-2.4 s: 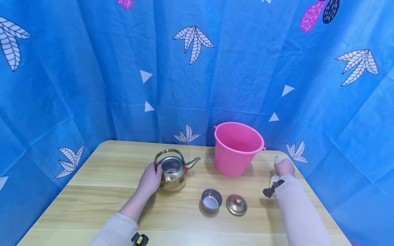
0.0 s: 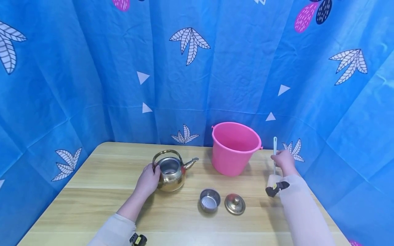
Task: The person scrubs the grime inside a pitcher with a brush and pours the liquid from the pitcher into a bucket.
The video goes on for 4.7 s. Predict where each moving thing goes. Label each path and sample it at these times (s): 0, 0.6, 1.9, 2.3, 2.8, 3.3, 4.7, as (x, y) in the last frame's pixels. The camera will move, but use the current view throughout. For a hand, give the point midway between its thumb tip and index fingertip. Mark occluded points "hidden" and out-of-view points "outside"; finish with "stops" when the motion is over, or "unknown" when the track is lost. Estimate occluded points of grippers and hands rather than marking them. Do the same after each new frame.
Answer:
light blue sponge-headed bottle brush: (275, 165) (275, 163) (271, 164) (271, 162) (273, 159) (274, 155) (261, 147)
right hand: (272, 158) (273, 156) (268, 156) (270, 154) (272, 150) (273, 144) (260, 138)

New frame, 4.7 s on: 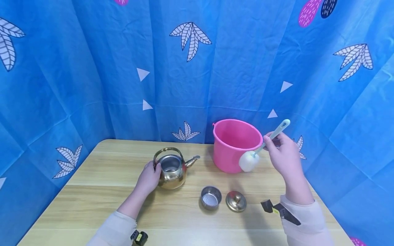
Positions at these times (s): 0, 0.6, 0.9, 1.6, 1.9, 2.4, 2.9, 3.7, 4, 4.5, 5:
light blue sponge-headed bottle brush: (263, 145) (255, 142) (250, 141) (238, 140) (233, 139) (224, 137) (213, 139) (199, 144) (194, 147) (189, 149) (185, 151)
right hand: (262, 137) (253, 134) (250, 133) (238, 133) (231, 132) (223, 131) (214, 133) (200, 137) (194, 140) (188, 143) (184, 145)

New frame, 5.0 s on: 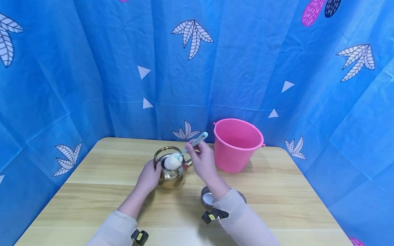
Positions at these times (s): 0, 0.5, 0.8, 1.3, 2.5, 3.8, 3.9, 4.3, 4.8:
light blue sponge-headed bottle brush: (185, 151) (183, 153) (182, 154) (181, 154) (178, 157) (175, 160) (175, 160) (173, 160) (170, 160)
right hand: (185, 145) (180, 148) (179, 148) (178, 149) (175, 153) (170, 156) (169, 156) (167, 158) (163, 159)

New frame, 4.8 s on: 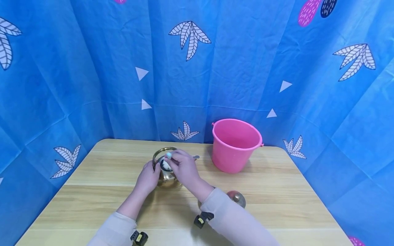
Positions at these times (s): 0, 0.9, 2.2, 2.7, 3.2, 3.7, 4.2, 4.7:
light blue sponge-headed bottle brush: (168, 161) (166, 158) (161, 153) (163, 152) (165, 150) (166, 149) stops
right hand: (162, 159) (158, 157) (154, 156) (154, 153) (156, 150) (158, 149) stops

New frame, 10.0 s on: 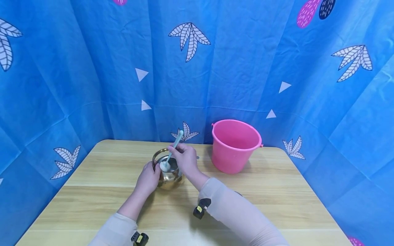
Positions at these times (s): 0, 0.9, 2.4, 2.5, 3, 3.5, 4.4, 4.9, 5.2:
right hand: (165, 147) (163, 149) (159, 152) (159, 151) (157, 152) (156, 151) (156, 150) (157, 148) (158, 146)

